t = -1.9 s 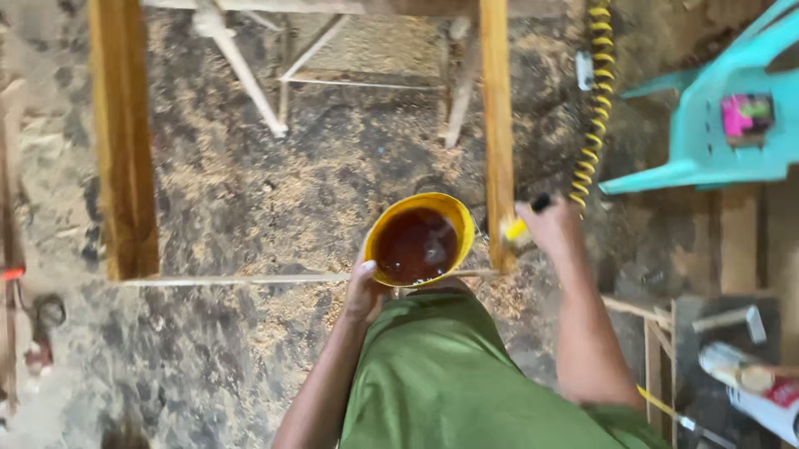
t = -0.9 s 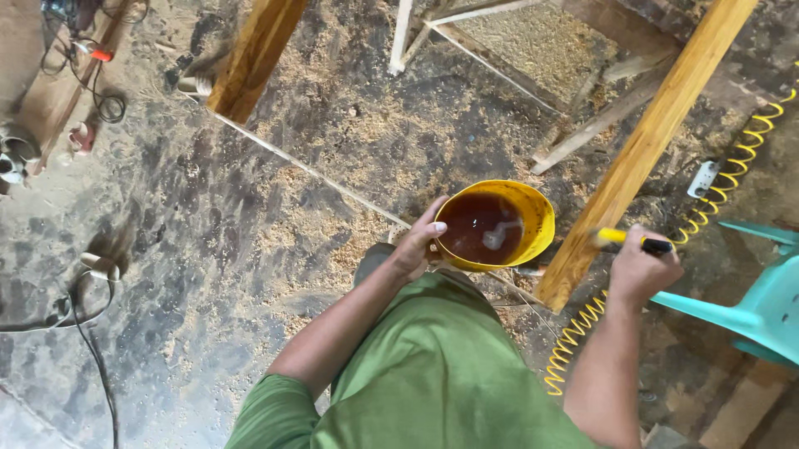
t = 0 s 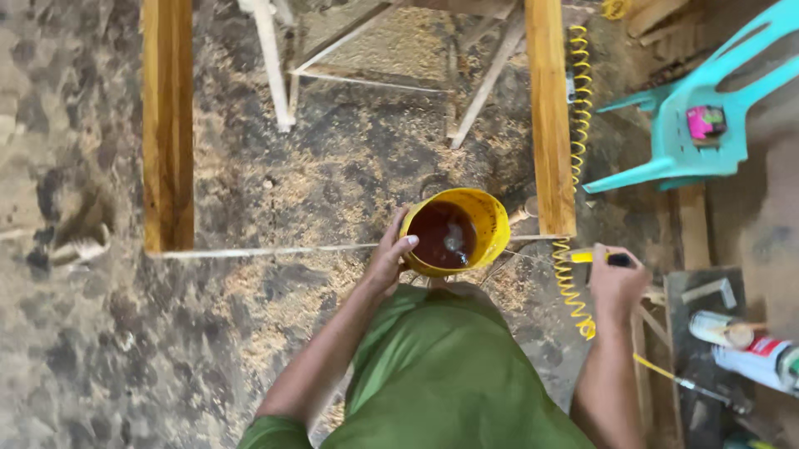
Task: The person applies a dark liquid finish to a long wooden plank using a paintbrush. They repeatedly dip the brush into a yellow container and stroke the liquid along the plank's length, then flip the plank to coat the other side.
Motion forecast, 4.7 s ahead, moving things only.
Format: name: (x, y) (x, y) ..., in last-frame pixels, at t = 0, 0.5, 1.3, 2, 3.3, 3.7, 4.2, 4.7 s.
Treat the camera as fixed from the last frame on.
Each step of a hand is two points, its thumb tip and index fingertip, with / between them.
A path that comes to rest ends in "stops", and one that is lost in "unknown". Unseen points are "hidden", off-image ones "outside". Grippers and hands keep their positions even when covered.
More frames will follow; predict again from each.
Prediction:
yellow plastic container: (453, 232) (483, 277) (623, 326) (705, 330) outside outside outside outside
yellow-handled paintbrush: (587, 257) (625, 365) (692, 425) (719, 446) outside outside outside outside
left hand: (417, 240)/(404, 209) (446, 272)/(442, 238) (587, 311)/(584, 298) (695, 309)/(679, 300) outside (784, 40)/(750, 40) outside outside
right hand: (602, 246)/(606, 253) (642, 364)/(642, 375) (712, 433)/(704, 433) outside outside outside outside outside

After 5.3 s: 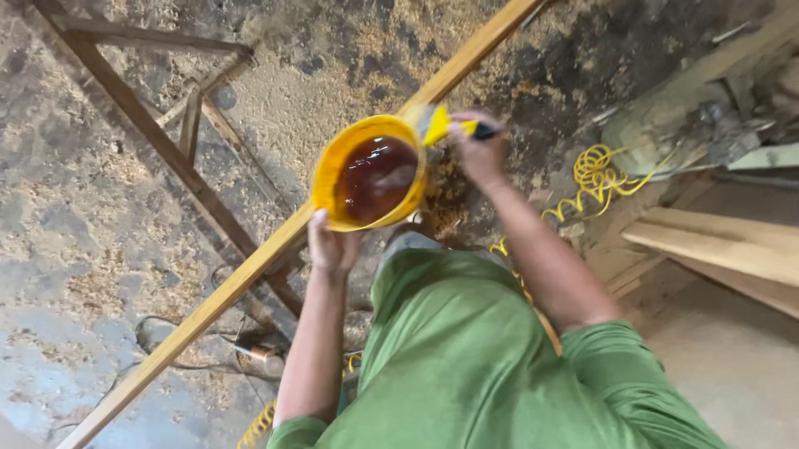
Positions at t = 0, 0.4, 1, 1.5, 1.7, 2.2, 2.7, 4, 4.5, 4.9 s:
yellow plastic container: (368, 173) (342, 142) (447, 102) (470, 36) outside outside outside outside outside outside
yellow-handled paintbrush: (441, 123) (542, 31) (526, 17) (507, 30) outside outside outside outside outside outside
left hand: (324, 213)/(343, 177) (309, 188)/(319, 147) (431, 143)/(413, 108) (451, 68)/(437, 44) (435, 24)/(428, 7) outside outside outside outside/(406, 3) outside
right hand: (456, 129)/(455, 122) (553, 31)/(554, 24) (540, 10)/(537, 12) (522, 24)/(517, 21) outside outside outside outside outside outside

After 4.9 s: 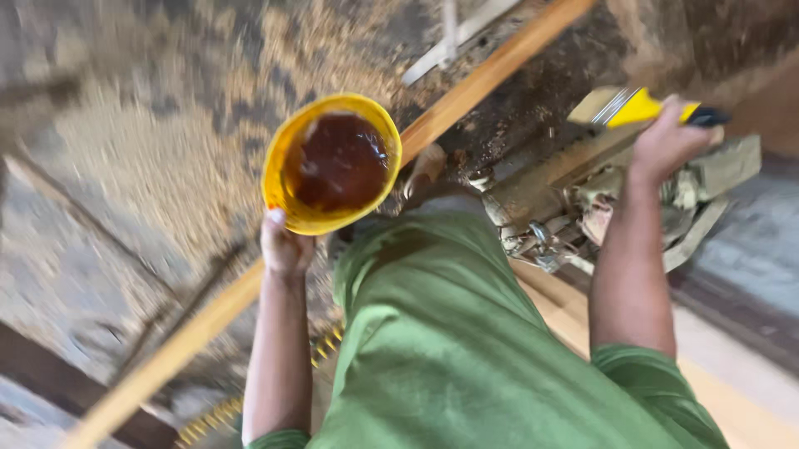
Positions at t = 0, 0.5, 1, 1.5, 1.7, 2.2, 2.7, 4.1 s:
yellow plastic container: (331, 163) (619, 109) (743, 54) outside outside outside (730, 1) outside
yellow-handled paintbrush: (639, 109) (684, 175) (795, 141) outside outside outside (739, 26) (722, 12)
left hand: (281, 211)/(298, 165) (618, 105)/(607, 94) (770, 17)/(742, 30) outside outside outside outside outside
right hand: (684, 97)/(682, 106) (707, 189)/(698, 191) outside/(790, 162) outside outside outside (745, 42)/(733, 31) (715, 16)/(711, 14)

